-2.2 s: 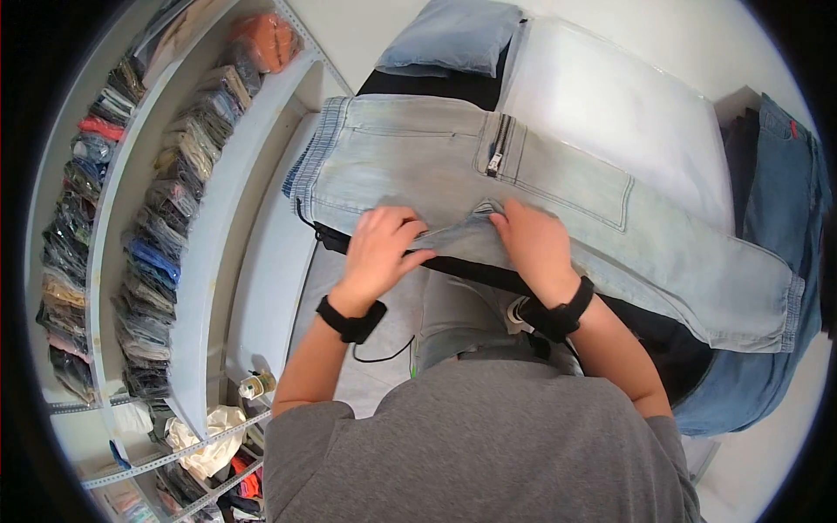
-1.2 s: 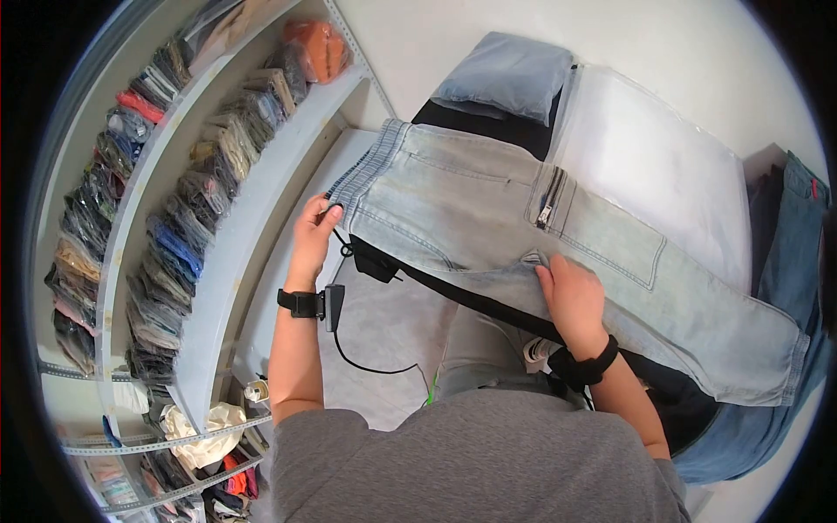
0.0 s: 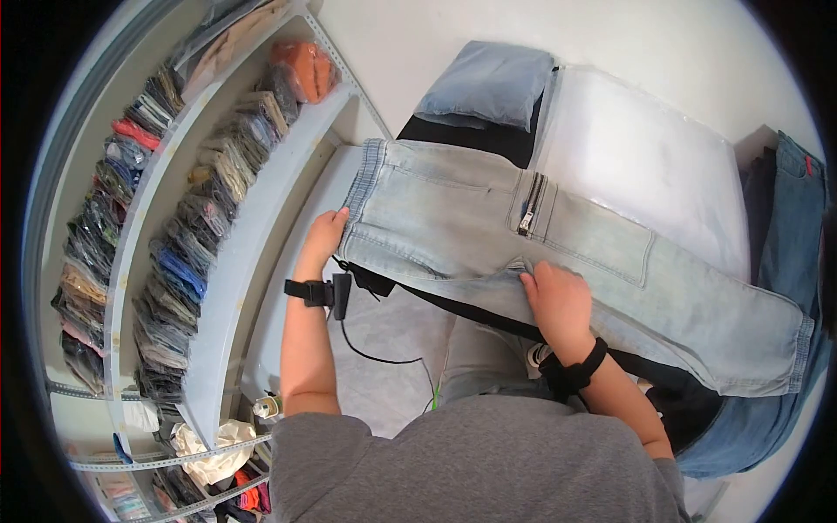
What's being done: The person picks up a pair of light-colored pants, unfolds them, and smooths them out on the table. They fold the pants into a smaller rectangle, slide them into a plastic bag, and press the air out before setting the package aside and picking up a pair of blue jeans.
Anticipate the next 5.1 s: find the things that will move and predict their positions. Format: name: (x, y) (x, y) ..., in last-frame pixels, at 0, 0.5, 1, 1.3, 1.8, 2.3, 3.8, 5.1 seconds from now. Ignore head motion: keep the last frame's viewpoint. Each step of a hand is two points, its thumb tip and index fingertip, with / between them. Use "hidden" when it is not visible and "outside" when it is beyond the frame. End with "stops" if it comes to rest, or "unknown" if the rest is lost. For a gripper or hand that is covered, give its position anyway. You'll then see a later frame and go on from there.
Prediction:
light-wash denim cargo pants: (556, 251) (559, 247) (560, 250) (551, 250) (552, 259) (546, 257) (569, 263) (647, 302)
left hand: (345, 209)/(339, 221) (378, 140)/(374, 137) (373, 144)/(370, 132) (393, 241)/(400, 213) (412, 281)/(432, 259) (352, 257)/(373, 239) (380, 264)/(395, 240) (554, 314)/(563, 271)
right hand: (524, 277)/(542, 283) (526, 278)/(541, 284) (524, 278)/(540, 283) (525, 277)/(541, 282) (527, 280)/(540, 269) (519, 307)/(489, 283) (577, 338)/(592, 313) (670, 343)/(676, 351)

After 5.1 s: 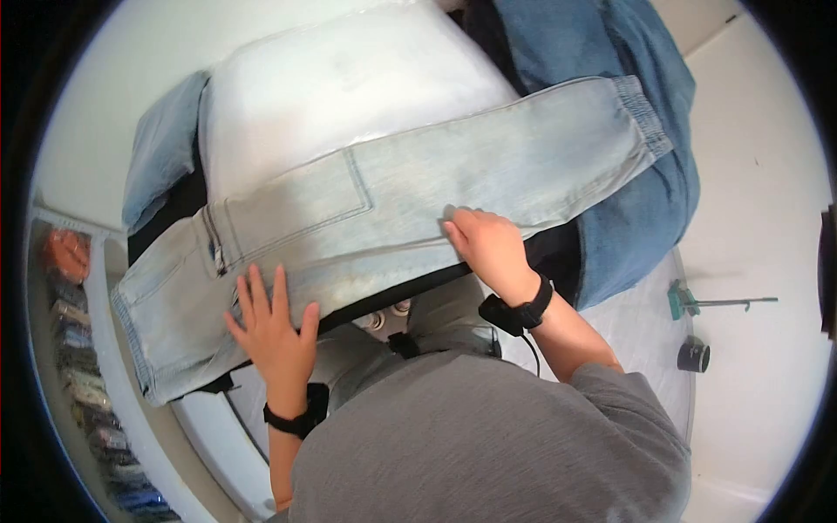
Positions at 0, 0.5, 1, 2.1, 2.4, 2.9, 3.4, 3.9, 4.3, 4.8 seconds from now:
light-wash denim cargo pants: (360, 229) (392, 202) (338, 233) (245, 281) (229, 296) (229, 296) (215, 297) (233, 284) (235, 284) (220, 293)
left hand: (306, 308)/(277, 270) (309, 306)/(275, 269) (309, 309)/(274, 273) (296, 316)/(246, 281) (268, 341)/(237, 300) (171, 415)/(147, 403) (139, 384)/(135, 368) (133, 349)/(141, 354) (140, 353)/(139, 353) (142, 362)/(161, 374)
right hand: (449, 228)/(464, 228) (639, 148)/(662, 154) (642, 122)/(619, 117) (313, 309)/(290, 257) (305, 324)/(273, 281) (305, 325)/(273, 287) (307, 324)/(276, 286) (225, 390)/(190, 382) (194, 361)/(164, 362) (192, 364)/(167, 362)

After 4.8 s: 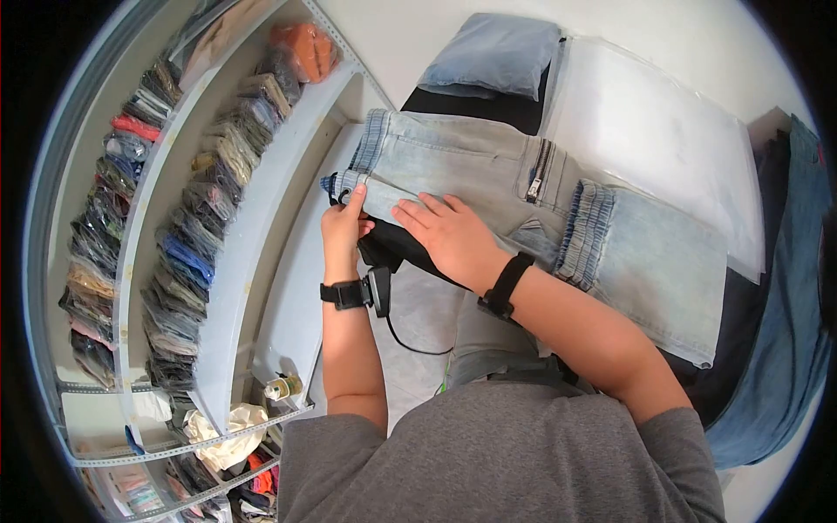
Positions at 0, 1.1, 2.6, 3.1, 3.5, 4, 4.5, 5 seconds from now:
light-wash denim cargo pants: (530, 216) (605, 241) (667, 261) (654, 267) (647, 268) (671, 272) stops
left hand: (360, 186)/(362, 210) (530, 124)/(483, 88) (583, 327)/(603, 289) (575, 333)/(596, 303) (573, 365)/(596, 351) (605, 329)/(639, 303) (595, 323)/(641, 306) (595, 319)/(644, 303)
right hand: (424, 235)/(400, 211) (534, 303)/(536, 258) (744, 296)/(734, 287) (718, 319)/(712, 308) (718, 326)/(713, 314) (713, 333)/(730, 302) (744, 320)/(736, 316) (710, 350)/(727, 348)

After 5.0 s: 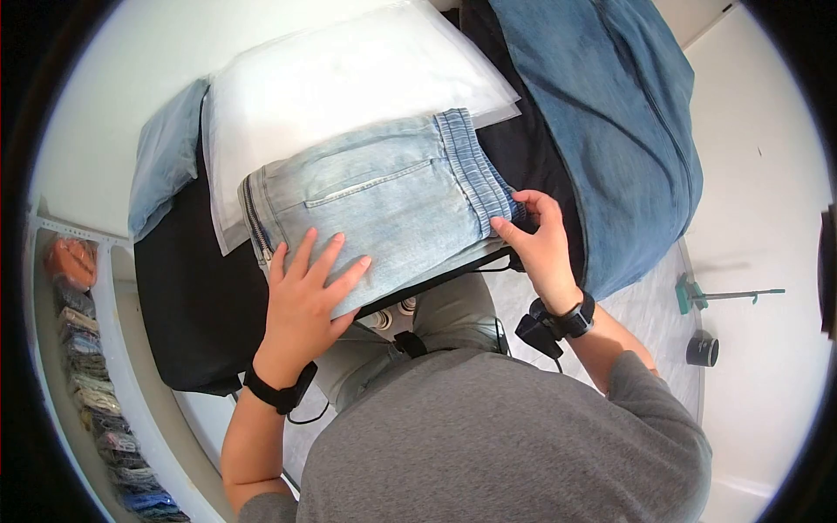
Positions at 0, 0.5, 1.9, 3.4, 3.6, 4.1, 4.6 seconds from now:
light-wash denim cargo pants: (377, 209) (383, 213) (400, 209) (393, 203) (402, 203) (400, 207) (389, 210)
left hand: (347, 312)/(365, 265) (341, 315)/(357, 263) (346, 306)/(348, 252) (336, 298)/(346, 247) (345, 299)/(346, 248) (343, 298)/(347, 247) (317, 293)/(346, 251)
right hand: (496, 224)/(517, 203) (505, 213)/(517, 214) (513, 214)/(496, 161) (490, 254)/(497, 223) (508, 227)/(515, 214) (490, 227)/(492, 223) (494, 222)/(496, 218)

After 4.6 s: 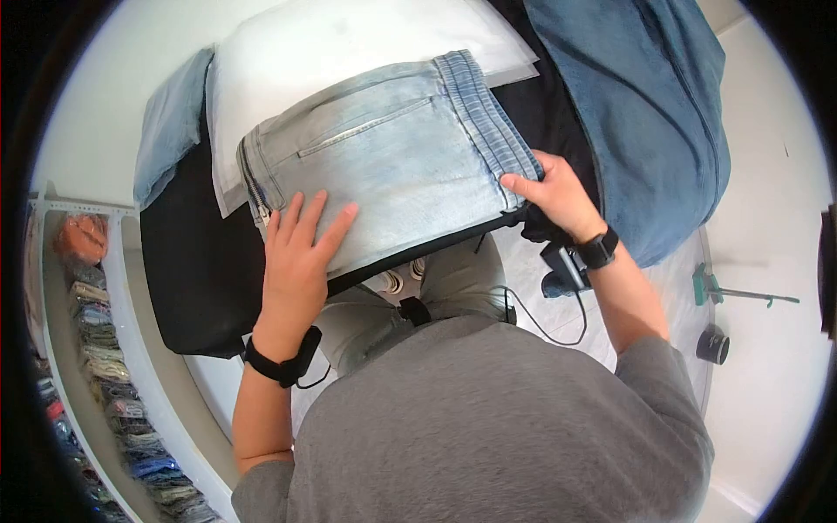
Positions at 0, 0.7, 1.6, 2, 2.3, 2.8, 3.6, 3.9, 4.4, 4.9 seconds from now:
light-wash denim cargo pants: (386, 163) (380, 169) (368, 193) (394, 180) (435, 175) (437, 160) (499, 172) (551, 162) (613, 150) hidden
clear plastic bag: (356, 42) (356, 42) (356, 42) (356, 42) (356, 42) (356, 42) (356, 42) (348, 69) (387, 178) (403, 173)
left hand: (307, 251)/(337, 205) (341, 277)/(341, 237) (268, 252)/(266, 225) (300, 233)/(261, 161) (404, 188)/(376, 106) (501, 267)/(507, 188) (215, 203)/(194, 195) (227, 198)/(229, 209) (273, 193)/(277, 172) (284, 113)/(290, 78)
right hand: (502, 179)/(506, 176) (470, 131)/(469, 146) (480, 171)/(465, 171) (481, 174)/(466, 166) (483, 174)/(467, 167) (511, 152)/(477, 162) (542, 211)/(525, 178) (592, 211)/(575, 176) (645, 210)/(619, 177) unknown

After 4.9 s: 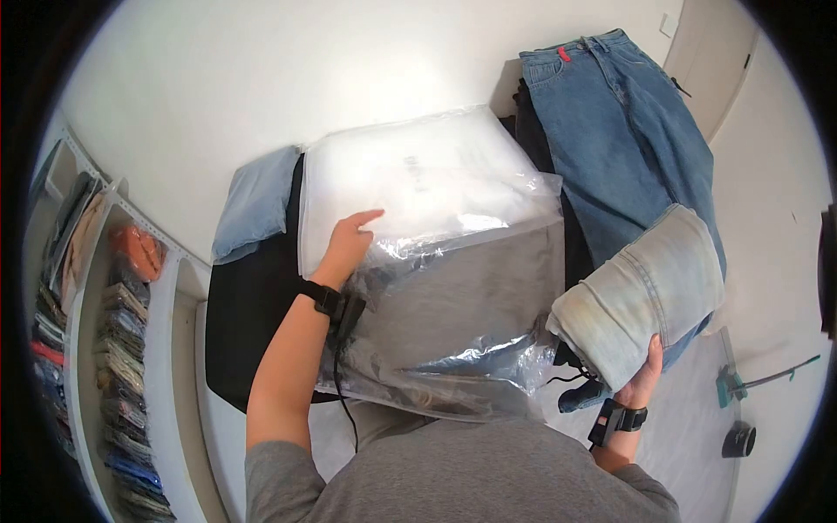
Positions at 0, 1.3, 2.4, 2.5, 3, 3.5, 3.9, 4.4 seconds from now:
light-wash denim cargo pants: hidden (608, 300) (453, 301) (446, 276) (428, 192) (418, 192) (426, 192) (423, 226)
clear plastic bag: (451, 301) (422, 278) (445, 219) (443, 213) (420, 203) (449, 211) (452, 238) (451, 254)
left hand: (370, 236)/(377, 209) (363, 319)/(368, 313) (434, 308)/(469, 276) (444, 317)/(476, 284) (460, 315)/(499, 280) (521, 358)/(559, 336) (455, 367)/(477, 350) (442, 366)/(469, 346)

